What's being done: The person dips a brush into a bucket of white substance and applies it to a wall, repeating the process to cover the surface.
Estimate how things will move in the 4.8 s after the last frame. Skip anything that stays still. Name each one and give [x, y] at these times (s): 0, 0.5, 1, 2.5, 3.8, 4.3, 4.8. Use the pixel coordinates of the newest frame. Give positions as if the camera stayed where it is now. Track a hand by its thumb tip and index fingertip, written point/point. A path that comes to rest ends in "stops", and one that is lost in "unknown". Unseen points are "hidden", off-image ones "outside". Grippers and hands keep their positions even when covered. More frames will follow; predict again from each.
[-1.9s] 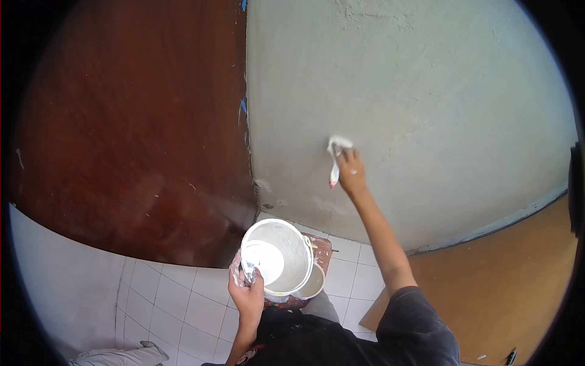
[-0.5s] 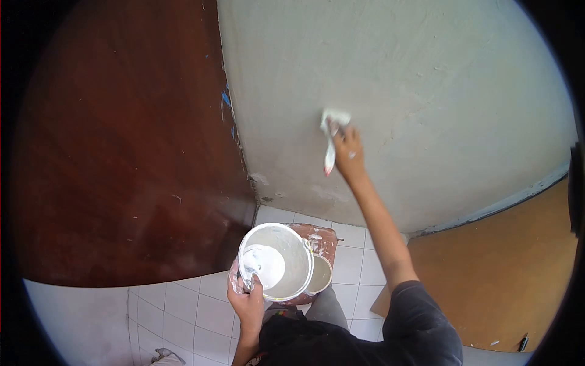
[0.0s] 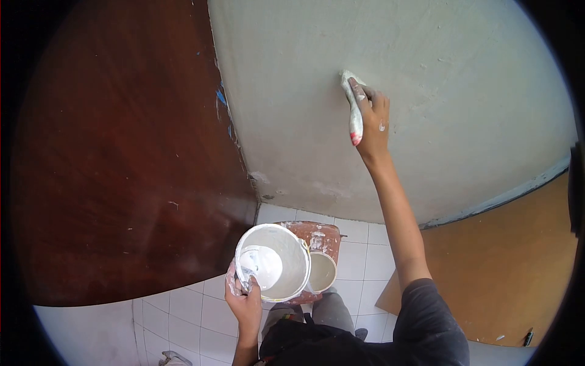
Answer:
white paintbrush with red-tipped handle: [354, 101] [307, 174] [347, 194] outside [350, 85] [321, 149] [328, 123]
white bucket of white paint: [272, 263] [266, 267] [274, 276] [282, 276] [275, 266] stops
left hand: [252, 278]/[236, 261] [249, 283]/[233, 268] [253, 293]/[234, 273] [258, 289]/[240, 263] [255, 284]/[235, 262] stops
right hand: [356, 112]/[351, 84] [311, 179]/[307, 168] [346, 190]/[340, 187] outside [353, 96]/[352, 75] [327, 152]/[319, 138] [333, 126]/[324, 107]

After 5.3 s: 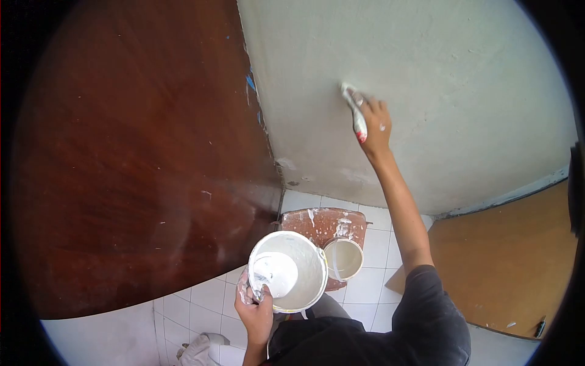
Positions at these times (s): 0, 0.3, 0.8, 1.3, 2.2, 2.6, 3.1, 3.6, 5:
white paintbrush with red-tipped handle: [356, 108] [339, 146] [347, 133] [332, 161] [354, 262] [297, 250] [285, 266] [287, 259] outside
white bucket of white paint: [287, 272] [287, 273] [286, 277] [282, 277] [309, 268] [306, 268] [307, 262] [305, 260] [309, 283]
left hand: [266, 288]/[248, 269] [267, 287]/[253, 270] [267, 291]/[254, 274] [264, 291]/[249, 272] [279, 295]/[252, 270] [277, 295]/[249, 270] [275, 292]/[245, 268] [273, 287]/[246, 263] [279, 298]/[256, 272]
right hand: [359, 115]/[351, 91] [345, 148]/[334, 132] [349, 136]/[343, 117] [330, 163]/[331, 154] [334, 271]/[336, 251] [290, 258]/[296, 240] [281, 275]/[279, 256] [280, 273]/[280, 255] outside

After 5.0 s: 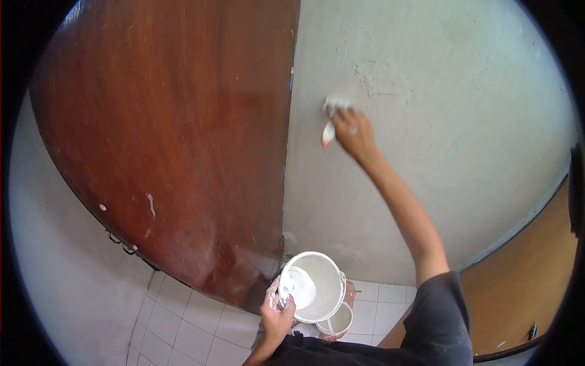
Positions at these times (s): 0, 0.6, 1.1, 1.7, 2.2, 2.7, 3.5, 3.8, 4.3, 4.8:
white paintbrush with red-tipped handle: [332, 119] [358, 61] [347, 98] [330, 162] [322, 189] [350, 124] [357, 130] [315, 208] [353, 148] [384, 88]
right hand: [340, 120]/[330, 109] [369, 66]/[359, 52] [351, 105]/[351, 97] [334, 170]/[333, 163] [327, 190]/[319, 179] [352, 128]/[348, 107] [361, 135]/[356, 114] [320, 207]/[314, 197] [357, 153]/[353, 131] [386, 98]/[381, 80]

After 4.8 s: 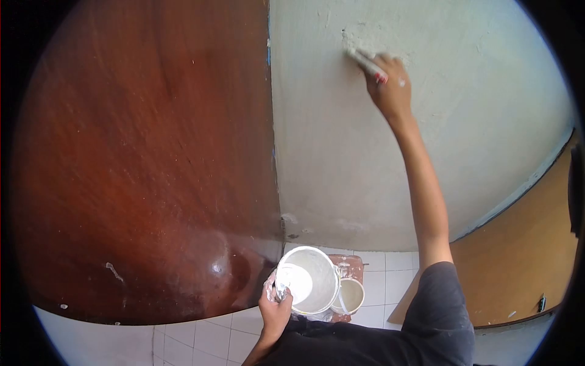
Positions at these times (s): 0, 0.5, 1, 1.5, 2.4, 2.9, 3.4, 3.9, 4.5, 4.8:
white paintbrush with red-tipped handle: [366, 62] [351, 93] [342, 101] outside [322, 119] [351, 66] [334, 120] [307, 184] [310, 179] [309, 191]
white bucket of white paint: [307, 280] [307, 281] [307, 281] [308, 281] [306, 281] [307, 282] [307, 282] [303, 284] [299, 294] [294, 301]
left hand: [288, 290]/[276, 272] [289, 290]/[277, 273] [289, 291]/[277, 272] [289, 290]/[277, 272] [289, 291]/[277, 272] [288, 291]/[277, 274] [288, 292]/[276, 273] [285, 294]/[273, 280] [281, 304]/[270, 290] [275, 311]/[268, 299]
right hand: [369, 73]/[361, 53] [354, 101]/[348, 88] [350, 98]/[340, 90] outside [330, 120]/[322, 109] [358, 70]/[347, 52] [337, 127]/[331, 109] [312, 183]/[306, 174] [316, 178]/[308, 167] [313, 194]/[307, 182]

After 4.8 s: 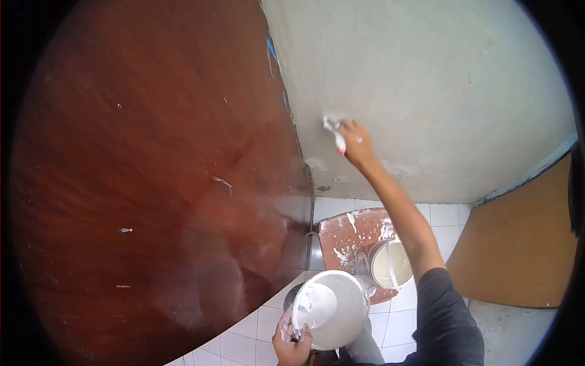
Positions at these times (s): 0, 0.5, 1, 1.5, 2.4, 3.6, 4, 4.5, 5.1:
white paintbrush with red-tipped handle: [336, 134] [327, 157] [336, 132] [338, 162] [435, 321] [433, 323] [542, 202] hidden outside
white bucket of white paint: [330, 309] [330, 306] [331, 309] [330, 312] [379, 336] [367, 332] [366, 329] [370, 325] [357, 326]
left hand: [304, 328]/[293, 311] [303, 321]/[292, 307] [303, 324]/[292, 310] [303, 328]/[289, 311] outside/[289, 335] [320, 354]/[299, 325] [321, 352]/[300, 325] [324, 359]/[288, 333] [316, 348]/[291, 322]
right hand: [343, 136]/[331, 120] [333, 158]/[325, 148] [343, 131]/[332, 115] [336, 166]/[337, 154] [406, 344]/[409, 310] [423, 333]/[425, 302] [541, 210]/[532, 156] unknown

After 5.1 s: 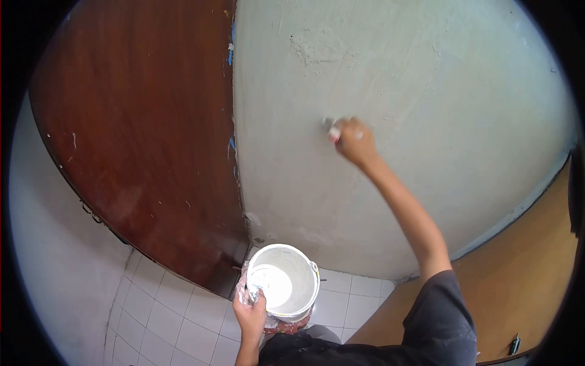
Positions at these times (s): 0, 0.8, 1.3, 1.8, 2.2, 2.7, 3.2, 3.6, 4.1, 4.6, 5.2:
white paintbrush with red-tipped handle: [333, 130] [347, 121] [319, 146] [348, 111] [332, 151] [308, 186] [332, 149] [310, 202] [306, 203] [332, 169] [317, 165]
white bucket of white paint: [282, 280] [279, 280] [280, 282] [276, 284] [271, 284] [270, 288] [267, 289] [265, 291] [264, 293] [263, 297] [263, 305]
left hand: [259, 290]/[249, 272] [260, 293]/[246, 275] [261, 292]/[249, 275] [257, 296]/[244, 280] [253, 295]/[242, 281] [251, 299]/[239, 286] [250, 299]/[238, 288] [249, 302]/[237, 290] [248, 303]/[237, 293] [247, 307]/[237, 294] [246, 316]/[235, 303]
right hand: [338, 135]/[335, 126] [351, 128]/[350, 119] [326, 146]/[318, 135] [355, 116]/[347, 99] [333, 158]/[335, 151] [312, 186]/[306, 177] [336, 153]/[330, 135] [314, 207]/[308, 196] [311, 205]/[303, 194] [332, 177]/[331, 164] [325, 164]/[318, 155]

